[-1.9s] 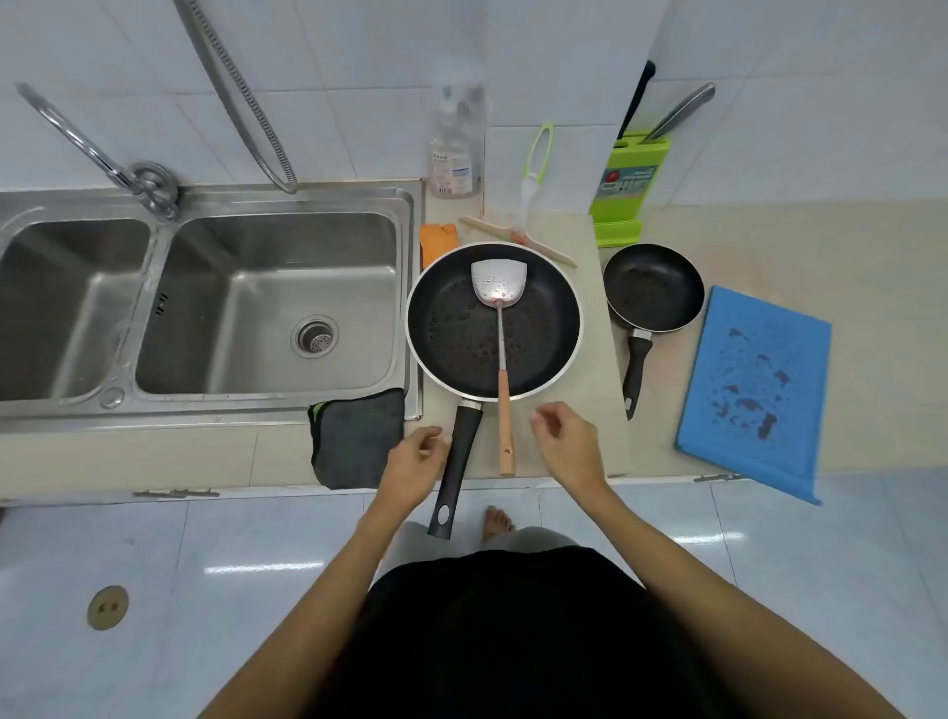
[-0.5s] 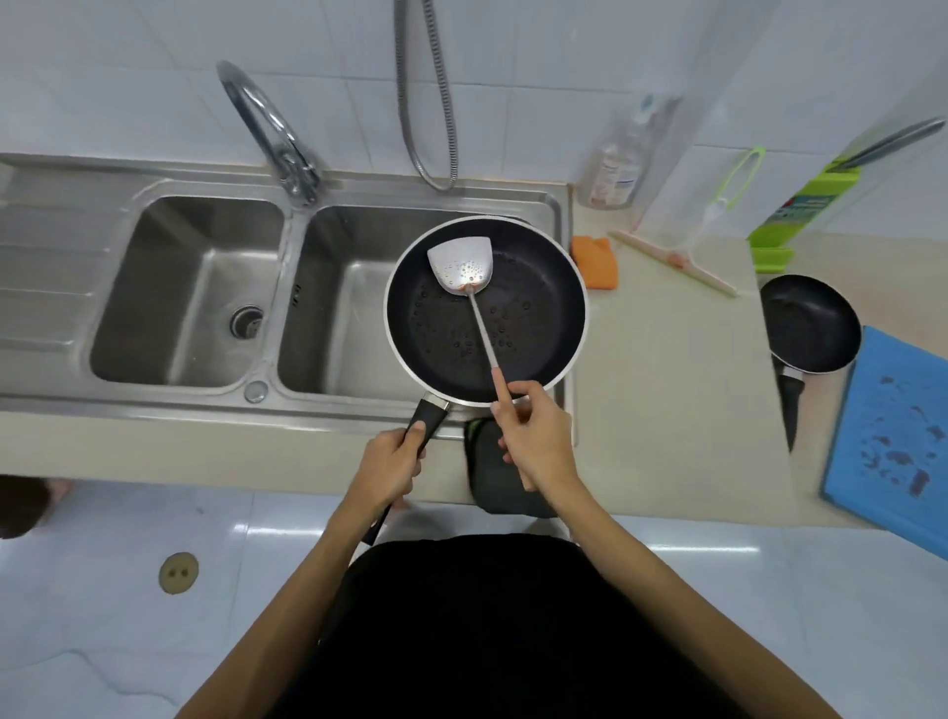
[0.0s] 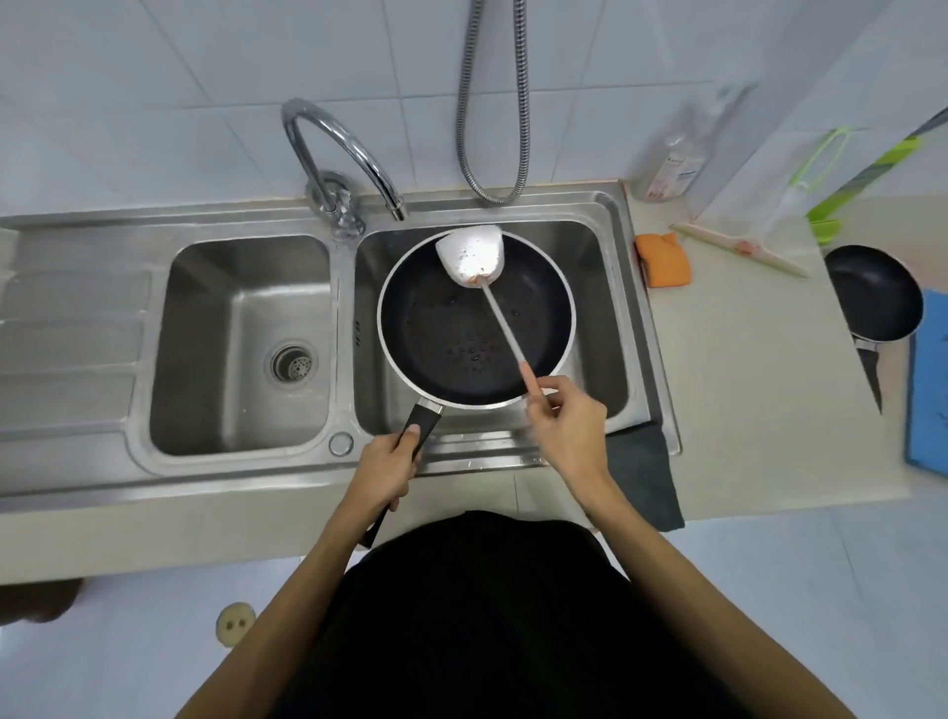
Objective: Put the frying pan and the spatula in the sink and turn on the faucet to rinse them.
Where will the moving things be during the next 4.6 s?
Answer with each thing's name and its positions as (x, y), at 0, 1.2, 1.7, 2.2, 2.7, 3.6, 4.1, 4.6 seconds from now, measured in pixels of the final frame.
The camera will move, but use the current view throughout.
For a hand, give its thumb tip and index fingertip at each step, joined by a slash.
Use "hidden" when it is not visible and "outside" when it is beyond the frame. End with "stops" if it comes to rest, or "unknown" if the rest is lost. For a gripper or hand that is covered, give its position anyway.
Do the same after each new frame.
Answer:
large purple frying pan with black interior: (476, 319) (417, 304) (422, 299) (413, 309) (412, 312) (428, 344) (437, 328) (439, 307)
metal spatula with wooden handle: (505, 331) (544, 316) (450, 332) stops
orange sponge: (662, 259) (662, 259) (662, 259) (662, 259) (662, 259) (656, 252) (472, 317) (383, 327)
left hand: (414, 425)/(417, 462) (359, 421)/(359, 456) (370, 415)/(372, 452) (357, 420)/(355, 460) (349, 424)/(341, 466) (358, 450)/(354, 490) (368, 433)/(360, 471) (373, 418)/(356, 456)
right hand: (538, 397)/(535, 390) (554, 366)/(565, 364) (375, 272)/(372, 243) (322, 239)/(337, 192) (312, 271)/(328, 218) (641, 267)/(663, 252) (471, 331)/(476, 312) (390, 342)/(377, 327)

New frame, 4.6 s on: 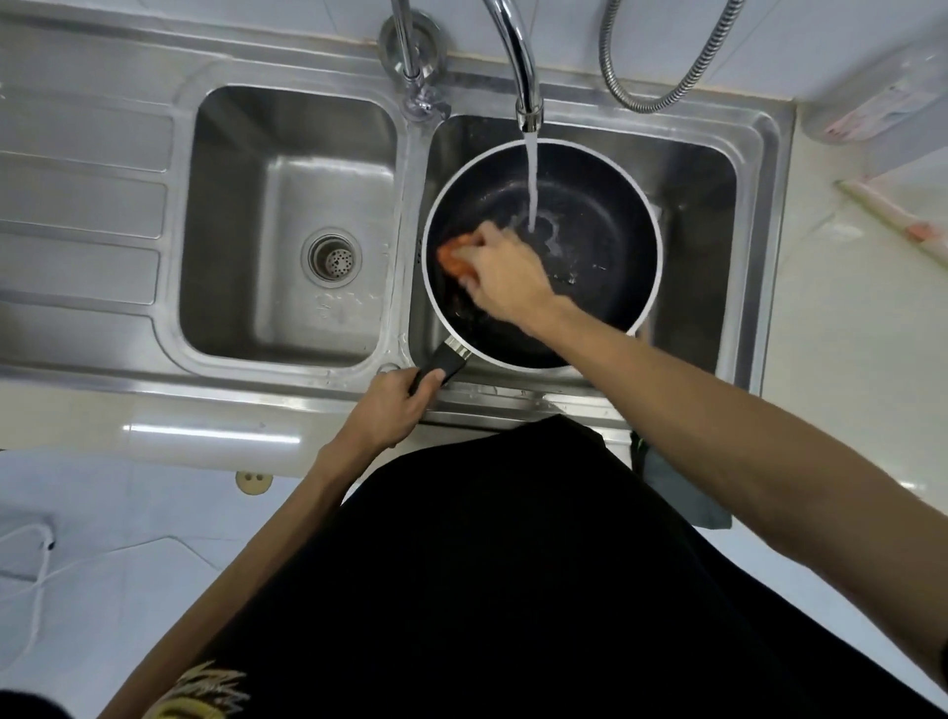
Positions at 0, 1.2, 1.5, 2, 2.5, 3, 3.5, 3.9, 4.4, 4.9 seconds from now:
large purple frying pan with black interior: (542, 255) (554, 237) (538, 232) (538, 263) (563, 280) (537, 287) (541, 291) (515, 287) (493, 228) (514, 258)
orange sponge: (458, 255) (570, 169) (454, 229) (587, 286) (511, 244) (533, 352) (531, 329) (524, 239) (479, 253) (480, 146)
left hand: (436, 368)/(412, 404) (444, 359)/(429, 395) (446, 357)/(429, 397) (441, 367)/(425, 405) (457, 387)/(442, 426) (444, 381)/(432, 419) (462, 396)/(432, 410) (458, 355)/(433, 372) (466, 334)/(459, 362) (483, 339)/(476, 371)
right hand: (467, 278)/(452, 255) (578, 213)/(576, 168) (468, 269)/(447, 236) (565, 312)/(593, 289) (481, 273)/(482, 239) (554, 379)/(524, 348) (560, 345)/(543, 335) (536, 253)/(501, 222) (489, 265)/(485, 229) (479, 142)/(478, 124)

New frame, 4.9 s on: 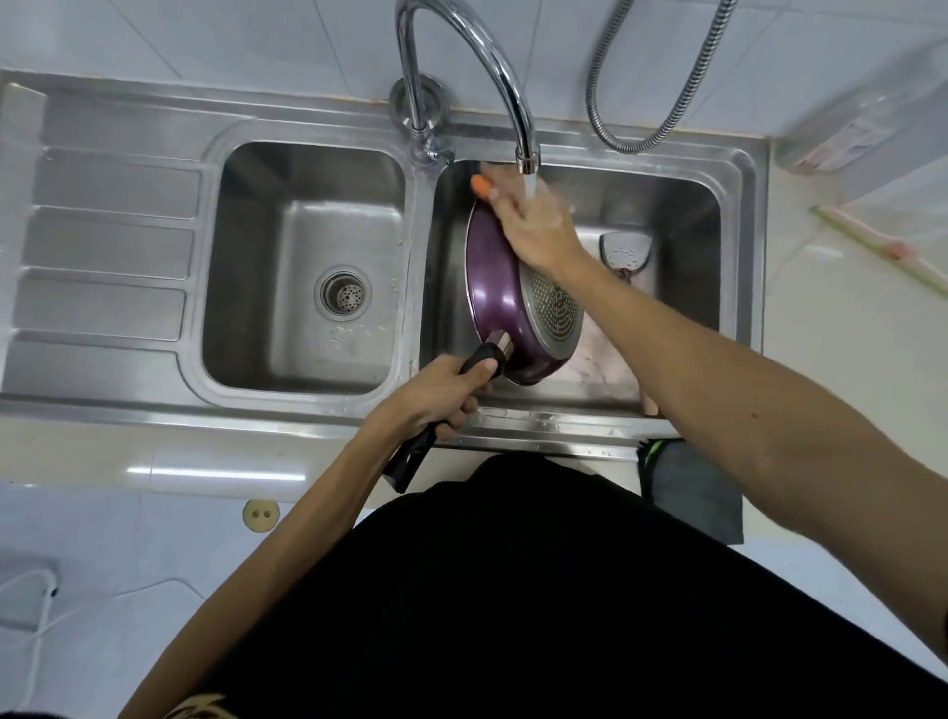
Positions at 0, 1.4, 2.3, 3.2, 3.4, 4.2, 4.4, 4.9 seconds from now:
large purple frying pan with black interior: (518, 285) (507, 297) (559, 285) (556, 279) (566, 280) (543, 290) (531, 287) (546, 264)
orange sponge: (484, 187) (544, 243) (581, 256) (586, 305) (567, 222) (540, 286) (532, 304) (792, 193)
left hand: (492, 361)/(487, 391) (470, 343)/(481, 395) (456, 398)/(426, 387) (463, 385)/(427, 378) (471, 389)/(436, 382) (486, 380)/(454, 390) (483, 373)/(459, 386) (489, 355)/(467, 375)
right hand: (484, 183)/(481, 168) (530, 247)/(539, 224) (578, 275)/(586, 242) (573, 333)/(594, 293) (555, 260)/(580, 213) (555, 353)/(549, 351) (545, 329)/(526, 300) (778, 208)/(784, 203)

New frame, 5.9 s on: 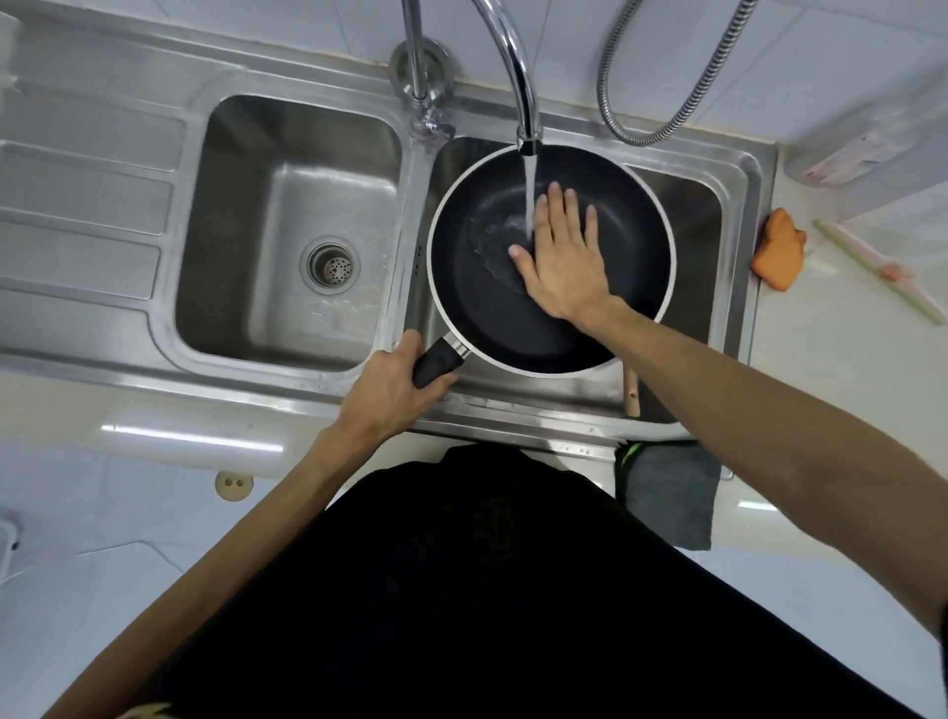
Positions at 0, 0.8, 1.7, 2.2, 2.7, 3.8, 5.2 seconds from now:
large purple frying pan with black interior: (551, 259) (551, 250) (530, 271) (500, 261) (502, 275) (561, 295) (302, 222)
left hand: (449, 372)/(410, 365) (440, 361)/(403, 348) (468, 366)/(463, 382) (463, 328)/(468, 362) (461, 336)/(474, 374) (505, 413)/(477, 433) (214, 333)/(185, 336)
right hand: (514, 247)/(545, 203) (491, 244)/(516, 188) (528, 295)/(566, 274) (434, 235)/(442, 179) (400, 207)/(426, 132) (640, 283)/(677, 238) (369, 307)/(352, 306)

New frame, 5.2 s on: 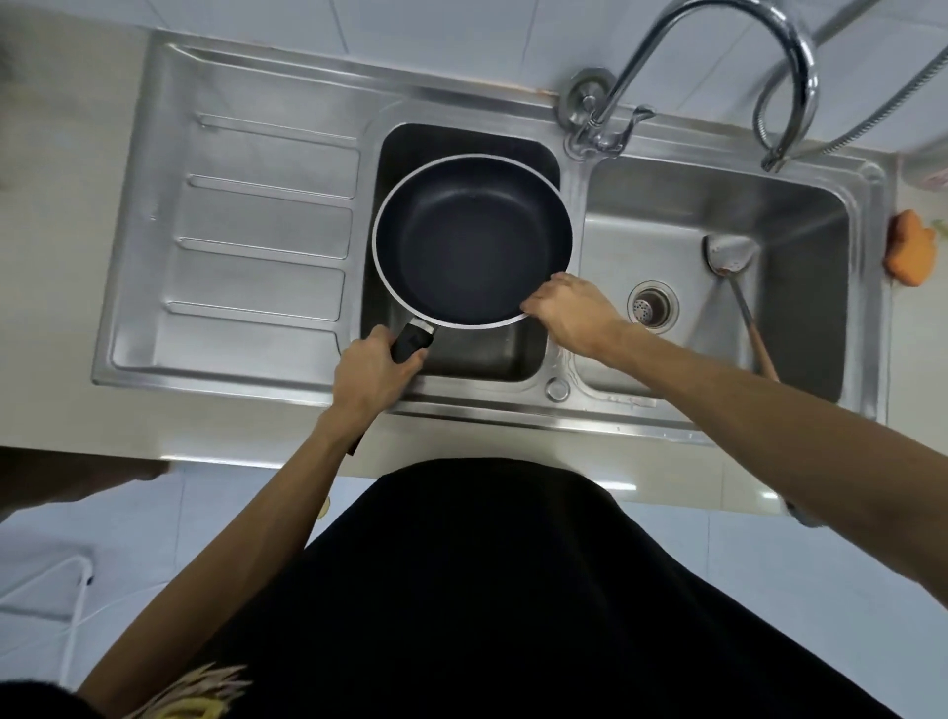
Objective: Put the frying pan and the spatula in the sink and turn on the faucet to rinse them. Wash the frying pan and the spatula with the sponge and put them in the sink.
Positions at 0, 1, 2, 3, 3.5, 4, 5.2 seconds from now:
metal spatula with wooden handle: (744, 308) (744, 308) (744, 308) (735, 310) (694, 298) (663, 303) (674, 264)
left hand: (423, 348)/(390, 352) (420, 329)/(391, 335) (528, 353)/(513, 334) (691, 364)/(674, 355) (750, 330)/(737, 362) (686, 345)/(696, 365) (673, 313)/(685, 324)
right hand: (558, 317)/(537, 317) (540, 284)/(529, 290) (616, 338)/(611, 317) (776, 380)/(766, 371) (737, 369)/(737, 383) (713, 298)/(708, 271) (645, 207)/(656, 161)

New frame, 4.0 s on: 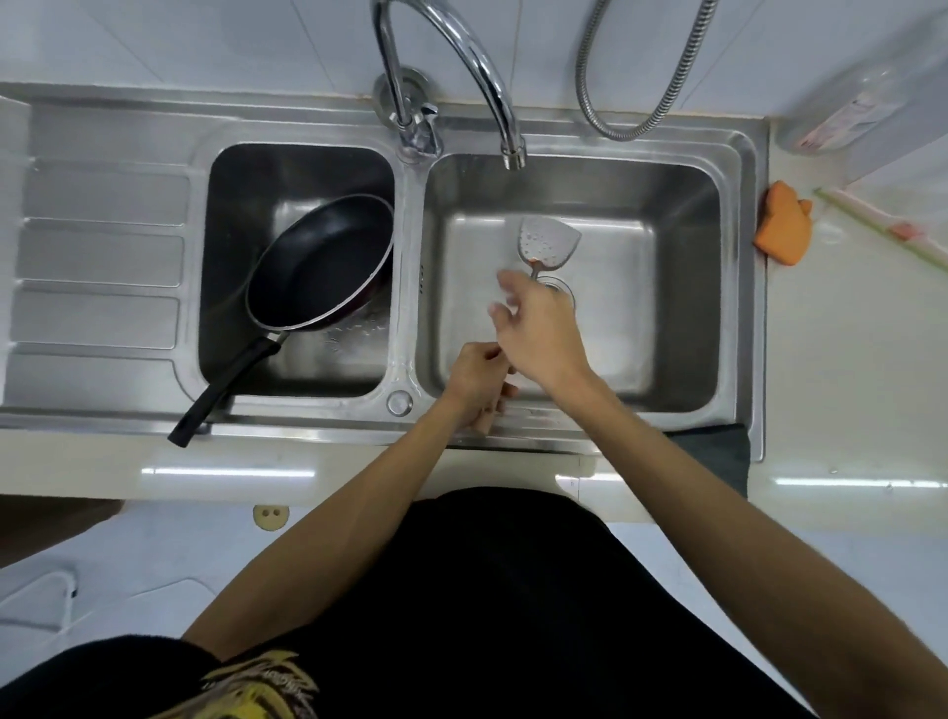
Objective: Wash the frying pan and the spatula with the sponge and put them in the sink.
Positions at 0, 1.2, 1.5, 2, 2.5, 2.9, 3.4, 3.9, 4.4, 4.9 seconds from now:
metal spatula with wooden handle: (521, 304) (519, 263) (524, 260) (531, 232) (527, 235) (517, 251) (494, 283) (491, 290) (482, 300) (490, 299)
orange sponge: (784, 224) (784, 224) (784, 224) (776, 203) (544, 189) (536, 202) (502, 241) (501, 222) (504, 243) (530, 231)
left hand: (508, 352)/(516, 373) (479, 321)/(482, 333) (505, 297)/(510, 306) (511, 272)/(518, 282) (514, 256)/(516, 276) (504, 276)/(502, 303) (481, 305)/(477, 335) (477, 322)/(465, 362) (465, 334)/(455, 376) (473, 338)/(459, 381)
right hand: (499, 305)/(501, 275) (413, 215)/(423, 164) (723, 228)/(745, 213) (771, 197)/(791, 211) (561, 215)/(561, 173) (552, 227)/(553, 183) (539, 273)/(519, 226) (512, 233)/(510, 205) (492, 252)/(515, 243) (513, 248)/(533, 240)

